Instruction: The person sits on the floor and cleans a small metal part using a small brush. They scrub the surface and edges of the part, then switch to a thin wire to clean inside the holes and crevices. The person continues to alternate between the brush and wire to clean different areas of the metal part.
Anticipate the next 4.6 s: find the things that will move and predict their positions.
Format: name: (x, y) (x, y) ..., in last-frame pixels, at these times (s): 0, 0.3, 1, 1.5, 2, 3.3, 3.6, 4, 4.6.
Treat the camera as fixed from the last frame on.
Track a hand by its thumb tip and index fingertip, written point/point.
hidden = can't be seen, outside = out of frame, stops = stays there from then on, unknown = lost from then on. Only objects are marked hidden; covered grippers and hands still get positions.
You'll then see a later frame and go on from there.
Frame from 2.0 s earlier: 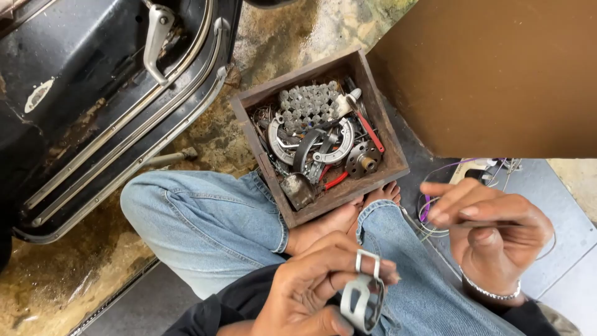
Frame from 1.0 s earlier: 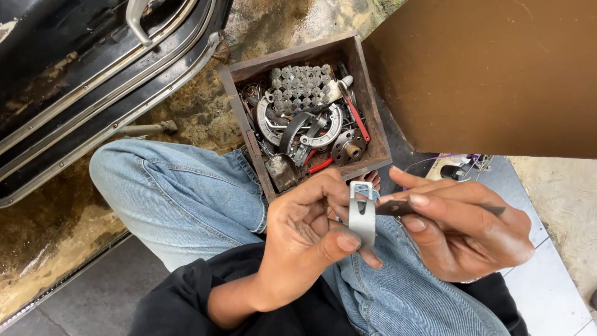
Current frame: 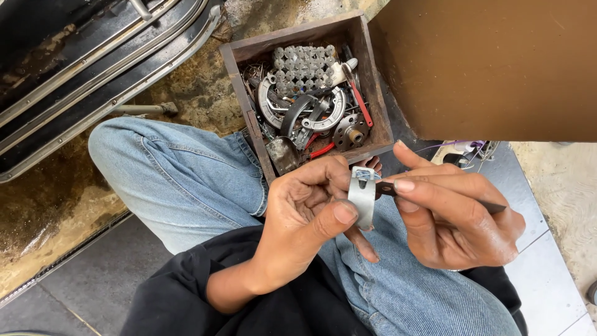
silver metal spring hose clamp: (362, 198) (364, 199) (362, 200) (358, 202) (359, 203) (359, 209) stops
thin dark flat metal blade: (437, 197) (432, 198) (424, 197) (423, 206) (424, 202) (420, 206) (412, 206) (418, 218) (426, 216)
left hand: (351, 210)/(348, 200) (355, 214)/(344, 197) (356, 218)/(342, 199) (349, 215)/(339, 202) (349, 216)/(344, 206) (353, 224)/(346, 209) (354, 231)/(340, 207) (351, 225)/(341, 212) (357, 227)/(340, 205)
right hand: (401, 191)/(411, 184) (400, 194)/(409, 187) (390, 198)/(400, 185) (391, 202)/(397, 197) (395, 199)/(402, 192) (392, 211)/(398, 199) (383, 217)/(385, 200) (381, 226)/(388, 214) (392, 226)/(396, 210)

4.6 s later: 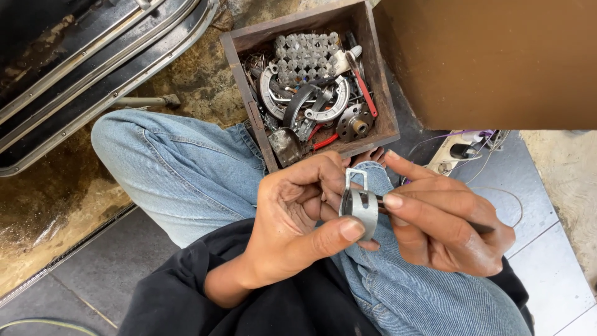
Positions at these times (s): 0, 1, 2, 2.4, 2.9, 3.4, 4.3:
silver metal spring hose clamp: (359, 206) (353, 198) (358, 193) (363, 193) (368, 196) (361, 196) (358, 193)
thin dark flat metal blade: (429, 214) (422, 207) (428, 200) (423, 201) (428, 206) (422, 203) (412, 200)
left hand: (356, 226)/(340, 202) (351, 216)/(339, 190) (355, 213)/(354, 173) (359, 214)/(360, 171) (365, 220)/(365, 175) (359, 220)/(363, 175) (360, 224)/(353, 170)
right hand: (394, 223)/(398, 207) (382, 219)/(391, 200) (390, 211)/(398, 195) (394, 205)/(398, 189) (399, 217)/(400, 200) (393, 212)/(395, 197) (377, 208)/(378, 196)

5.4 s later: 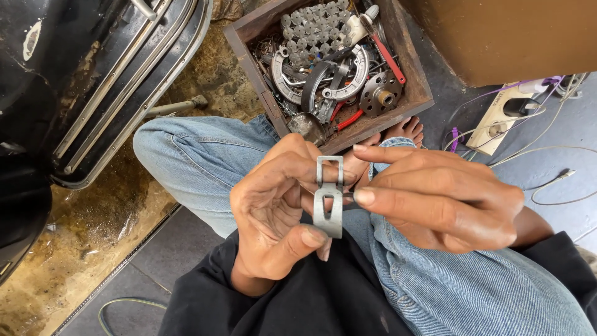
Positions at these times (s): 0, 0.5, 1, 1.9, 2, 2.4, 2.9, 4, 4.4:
silver metal spring hose clamp: (328, 201) (329, 212) (339, 206) (342, 199) (341, 200) (338, 200) (337, 214) (333, 212) (332, 205)
thin dark flat metal blade: (410, 200) (415, 206) (424, 199) (410, 197) (410, 195) (410, 194) (416, 204) (411, 201) (407, 199)
left hand: (319, 229)/(332, 177) (315, 243)/(337, 183) (328, 239)/(344, 173) (338, 228)/(342, 168) (338, 229)/(342, 168) (332, 228)/(341, 167) (321, 246)/(341, 182) (326, 243)/(333, 180) (329, 233)/(332, 174)
right hand: (375, 202)/(373, 200) (384, 219)/(380, 211) (391, 215)/(390, 197) (374, 204)/(373, 198) (373, 206)/(374, 197) (375, 201)/(375, 194) (385, 208)/(399, 187) (377, 205)/(376, 200) (375, 202)/(373, 193)

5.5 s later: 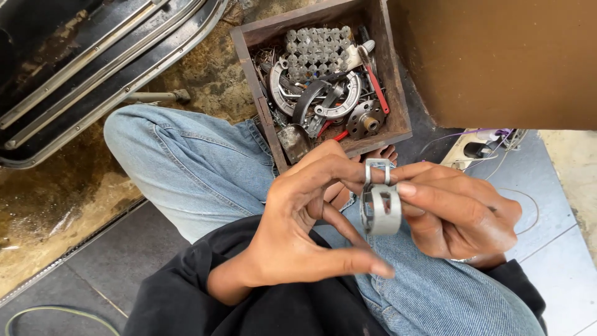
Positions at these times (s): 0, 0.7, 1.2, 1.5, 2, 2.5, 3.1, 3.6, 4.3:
silver metal spring hose clamp: (381, 201) (371, 217) (369, 210) (365, 212) (370, 212) (368, 213) (361, 207) (358, 218) (365, 220)
thin dark flat metal blade: (438, 201) (443, 223) (441, 216) (434, 220) (438, 209) (436, 209) (427, 209) (423, 218) (425, 226)
left hand: (382, 268)/(378, 180) (357, 237)/(374, 186) (361, 230)/(370, 181) (357, 229)/(367, 183) (362, 227)/(371, 183) (357, 225)/(366, 186) (358, 220)/(361, 177) (355, 221)/(359, 192) (357, 226)/(367, 193)
right hand: (410, 210)/(410, 192) (405, 226)/(410, 213) (403, 229)/(404, 209) (406, 236)/(399, 215) (412, 221)/(410, 201) (411, 215)/(408, 199) (397, 218)/(395, 204) (400, 235)/(390, 213) (389, 235)/(391, 219)

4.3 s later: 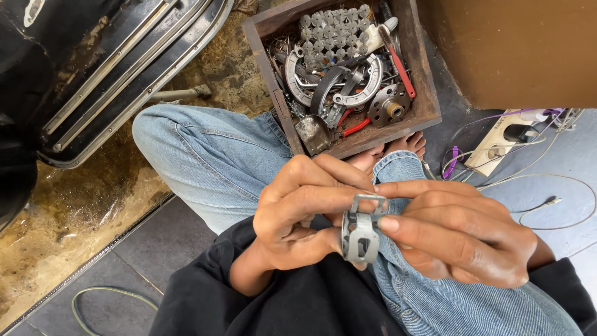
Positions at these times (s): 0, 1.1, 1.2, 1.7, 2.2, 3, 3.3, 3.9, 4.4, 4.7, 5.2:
silver metal spring hose clamp: (361, 231) (356, 226) (355, 222) (356, 216) (349, 214) (349, 221) (353, 224) (353, 221) (365, 220) (366, 215) (367, 225)
thin dark flat metal blade: (431, 233) (436, 227) (431, 231) (426, 226) (423, 215) (420, 223) (421, 231) (422, 224) (437, 226) (439, 228) (439, 222)
left hand: (352, 238)/(364, 201) (344, 243)/(360, 195) (357, 238)/(358, 193) (346, 235)/(361, 186) (345, 224)/(348, 187) (359, 222)/(357, 196) (352, 226)/(358, 199) (345, 230)/(358, 196) (356, 234)/(367, 195) (363, 235)/(368, 185) (359, 239)/(368, 195)
right hand: (392, 242)/(394, 225) (400, 235)/(398, 212) (396, 241)/(396, 219) (384, 229)/(386, 214) (382, 218)/(380, 203) (379, 231)/(374, 219) (372, 234)/(374, 226) (373, 227)/(373, 218) (398, 234)/(398, 220) (399, 233)/(395, 219) (404, 226)/(400, 214)

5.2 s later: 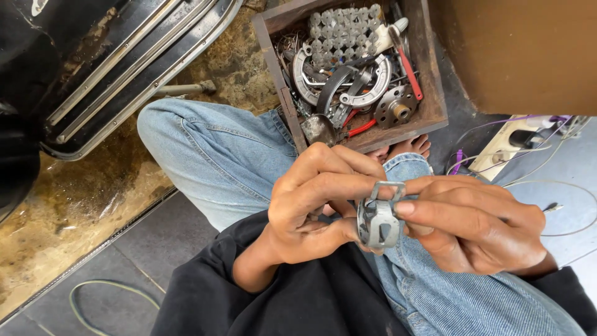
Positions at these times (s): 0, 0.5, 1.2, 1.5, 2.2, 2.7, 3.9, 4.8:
silver metal spring hose clamp: (380, 217) (371, 220) (371, 198) (375, 177) (371, 161) (359, 164) stops
thin dark flat metal blade: (450, 217) (437, 208) (449, 214) (444, 188) (441, 177) (443, 179) (434, 183) (435, 173)
left hand: (372, 231)/(381, 188) (358, 225)/(377, 192) (365, 193)/(380, 202) (375, 200)/(374, 158) (368, 192)/(374, 142) (355, 189)/(368, 155) (354, 186)/(367, 142) (362, 184)/(370, 146)
right hand: (413, 222)/(410, 209) (406, 211)/(405, 198) (407, 211)/(409, 198) (402, 172)/(409, 167) (404, 169)/(410, 158) (407, 168)/(413, 160) (396, 164)/(400, 159) (400, 156)/(402, 150)

